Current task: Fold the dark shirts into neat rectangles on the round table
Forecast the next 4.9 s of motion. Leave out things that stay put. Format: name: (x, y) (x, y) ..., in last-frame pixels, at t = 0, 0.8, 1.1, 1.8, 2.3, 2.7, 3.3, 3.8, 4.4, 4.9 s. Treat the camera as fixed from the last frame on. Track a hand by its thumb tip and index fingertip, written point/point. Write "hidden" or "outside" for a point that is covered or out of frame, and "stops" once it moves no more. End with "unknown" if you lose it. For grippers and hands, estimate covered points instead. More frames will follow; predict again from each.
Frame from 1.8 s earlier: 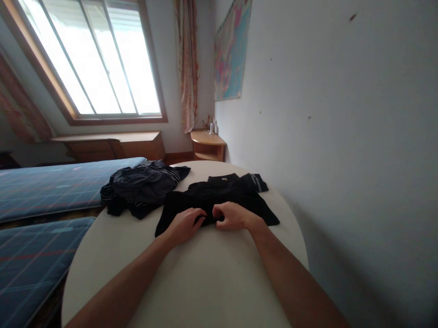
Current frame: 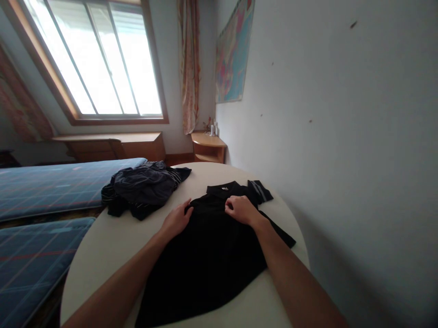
black polo shirt with striped cuffs: (214, 233) (215, 237) (214, 235) (215, 214) (215, 220) (221, 225) (222, 231) (221, 229) stops
left hand: (192, 208)/(193, 200) (191, 217)/(191, 215) (185, 202)/(190, 200) (216, 247)/(226, 228) (227, 294)/(243, 303) (212, 235)/(213, 213) (208, 227)/(209, 212) (209, 227)/(214, 218) (184, 197)/(185, 191) (170, 171)/(176, 164)
right hand: (226, 207)/(227, 209) (224, 208)/(224, 205) (216, 207)/(220, 209) (198, 187)/(210, 190) (201, 186)/(210, 182) (217, 183)/(216, 186) (236, 199)/(241, 192) (229, 195)/(237, 193) (218, 202)/(217, 194) (218, 201)/(217, 194)

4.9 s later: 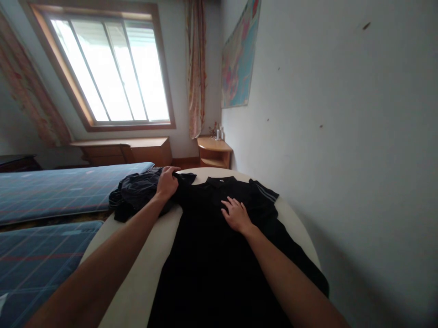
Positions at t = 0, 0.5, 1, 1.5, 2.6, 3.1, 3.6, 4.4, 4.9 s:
black polo shirt with striped cuffs: (222, 240) (222, 239) (221, 238) (216, 227) (217, 236) (219, 231) (219, 224) (223, 229) (223, 231)
left hand: (174, 178)/(180, 170) (206, 206)/(207, 195) unknown
right hand: (222, 209)/(222, 201) (217, 209)/(219, 205) (221, 209)/(230, 200) (219, 196)/(227, 189) (222, 211)/(233, 201) (226, 211)/(231, 203) (231, 195)/(232, 187) (247, 198)/(259, 193) (262, 196)/(268, 195)

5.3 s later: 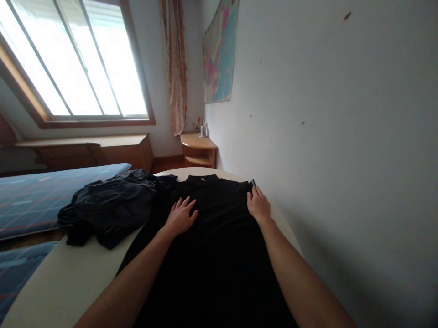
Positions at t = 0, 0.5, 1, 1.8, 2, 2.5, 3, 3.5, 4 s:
right hand: (250, 193)/(253, 186) (247, 199)/(241, 185) (243, 199)/(242, 197) (234, 205)/(234, 194) (233, 205)/(232, 193) (228, 209)/(226, 204) (219, 213)/(220, 202) (219, 214)/(224, 201) (224, 198)/(229, 194)

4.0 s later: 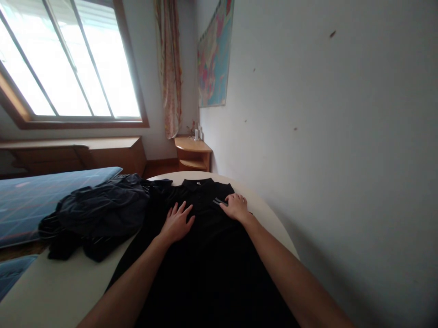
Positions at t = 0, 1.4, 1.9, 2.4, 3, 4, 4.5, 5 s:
left hand: (193, 217)/(192, 206) (197, 209)/(193, 200) (197, 208)/(197, 200) (201, 215)/(201, 204) (200, 215)/(200, 204) (199, 214)/(200, 203) (199, 214)/(200, 204) (199, 215)/(204, 205)
right hand: (220, 203)/(225, 198) (217, 204)/(228, 195) (218, 204)/(224, 195) (231, 200)/(233, 197) (245, 203)/(247, 204) (215, 200)/(217, 197) (208, 217)/(211, 214) (204, 215)/(205, 214)

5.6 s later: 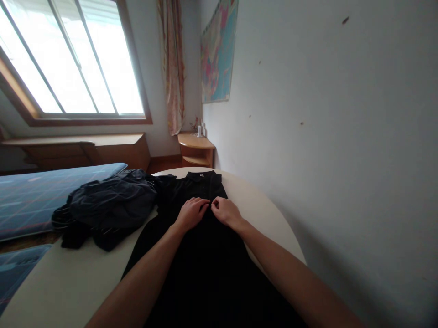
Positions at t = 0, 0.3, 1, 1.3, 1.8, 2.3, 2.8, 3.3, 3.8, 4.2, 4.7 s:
black polo shirt with striped cuffs: (203, 237) (199, 235) (199, 229) (199, 229) (199, 229) (199, 229) (199, 228) (201, 229) (204, 228) (204, 225) (202, 230)
left hand: (207, 205)/(211, 203) (208, 207)/(209, 204) (207, 206)/(210, 204) (207, 207)/(210, 203) (206, 206)/(209, 204) (206, 202)/(207, 203) (206, 203)/(209, 201) (207, 206)/(210, 197) (208, 196)/(211, 190) (209, 192)/(210, 186) (210, 242)/(215, 226)
right hand: (213, 204)/(213, 206) (217, 186)/(216, 185) (221, 175)/(222, 171) (219, 172)/(217, 171) (212, 177)/(212, 177) (217, 171)/(214, 172) (215, 175)/(213, 171) (216, 189)/(214, 189) (213, 215)/(216, 203) (218, 223)/(219, 205) (228, 228)/(231, 224)

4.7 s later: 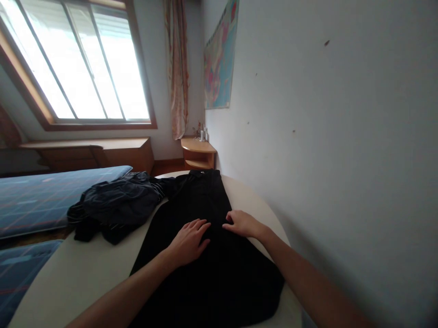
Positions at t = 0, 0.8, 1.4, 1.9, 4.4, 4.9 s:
black polo shirt with striped cuffs: (200, 228) (194, 235) (195, 235) (194, 237) (199, 230) (203, 232)
left hand: (207, 239)/(212, 225) (208, 269)/(228, 257) (222, 323)/(246, 313) outside/(261, 321) unknown
right hand: (224, 227)/(227, 224) (222, 221)/(219, 216) (221, 223)/(217, 219) (217, 225)/(213, 217) (212, 187)/(215, 185) (217, 195)/(222, 191)

